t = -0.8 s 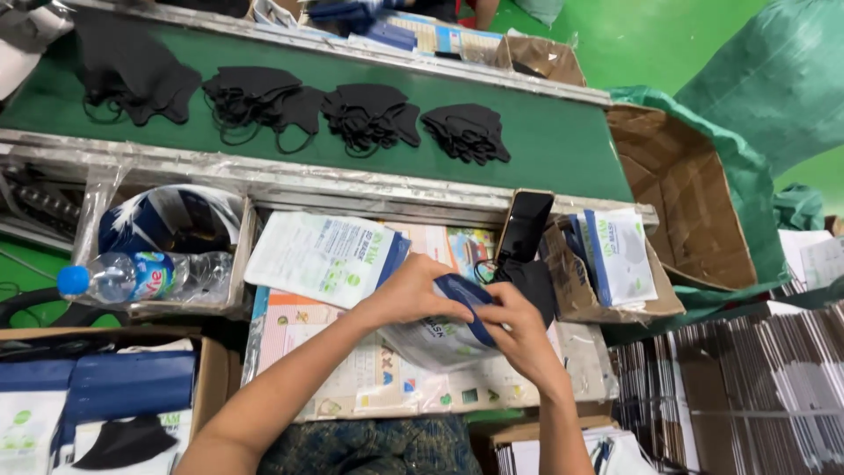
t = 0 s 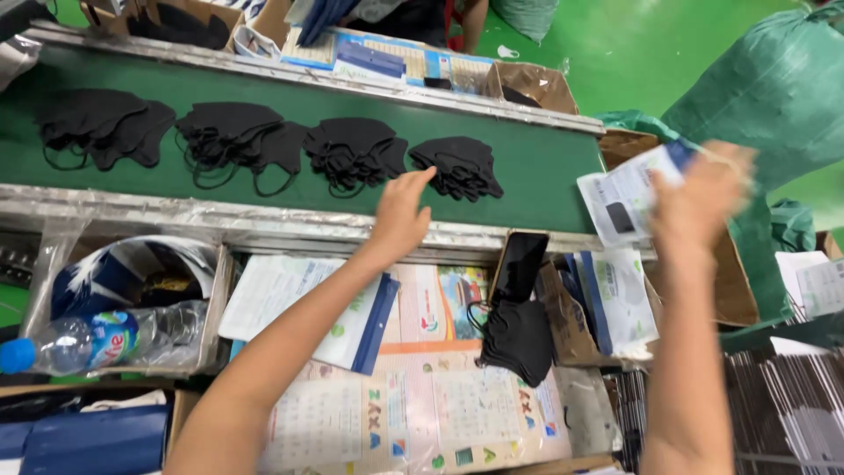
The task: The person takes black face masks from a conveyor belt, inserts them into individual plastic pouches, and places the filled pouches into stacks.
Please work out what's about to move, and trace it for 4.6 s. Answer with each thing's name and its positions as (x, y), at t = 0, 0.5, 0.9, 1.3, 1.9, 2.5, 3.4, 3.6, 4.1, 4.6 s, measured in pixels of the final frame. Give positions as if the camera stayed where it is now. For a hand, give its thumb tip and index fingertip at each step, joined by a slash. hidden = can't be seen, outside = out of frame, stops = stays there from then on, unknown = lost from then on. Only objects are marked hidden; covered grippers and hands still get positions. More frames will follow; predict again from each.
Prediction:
bunch of black face masks: (456, 166) (472, 164) (443, 341) (432, 404) (464, 352) (443, 370) hidden hidden hidden hidden
white and blue plastic pouch: (316, 311) (316, 311) (316, 311) (316, 311) (328, 314) (367, 315) (426, 394) (454, 387) (481, 334) (609, 175)
left hand: (424, 205)/(430, 169) (449, 229)/(459, 176) (420, 349)/(414, 276) (432, 405)/(432, 327) (384, 336)/(380, 330) (388, 326)/(388, 314) (458, 396)/(451, 361) (466, 375)/(463, 356) (491, 300)/(489, 293) (443, 189)/(441, 154)
right hand: (642, 176)/(690, 152) (477, 165)/(487, 154) (454, 368)/(490, 294) (417, 404)/(443, 330) (451, 358)/(470, 328) (425, 361)/(444, 338) (466, 395)/(462, 380) (490, 379)/(488, 364) (520, 308)/(528, 307) (655, 169)/(683, 148)

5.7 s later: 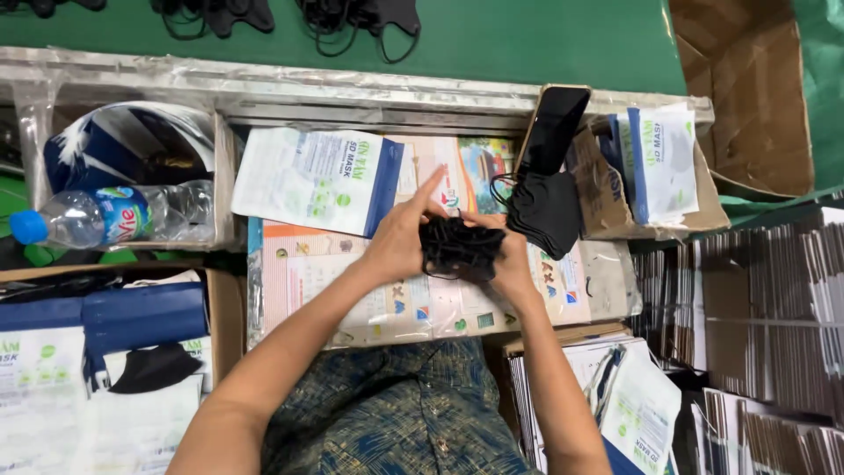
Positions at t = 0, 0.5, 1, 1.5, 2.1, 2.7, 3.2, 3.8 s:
bunch of black face masks: (460, 248) (466, 263) (490, 214) (472, 215) hidden hidden hidden hidden
white and blue plastic pouch: (318, 181) (318, 181) (351, 189) (371, 223) (462, 257) (465, 244) (502, 216) (762, 30)
left hand: (457, 251)/(438, 162) (465, 272)/(485, 209) (399, 204)/(397, 195) (410, 205)/(410, 206) (480, 255)/(479, 182) (500, 230)/(501, 217) (534, 191)/(532, 183) (437, 43)/outside
right hand: (454, 259)/(465, 211) (447, 258)/(485, 200) (467, 229)/(487, 205) (446, 228)/(462, 205) (485, 257)/(490, 251) (514, 231)/(514, 219) (549, 194)/(559, 191) (692, 13)/outside

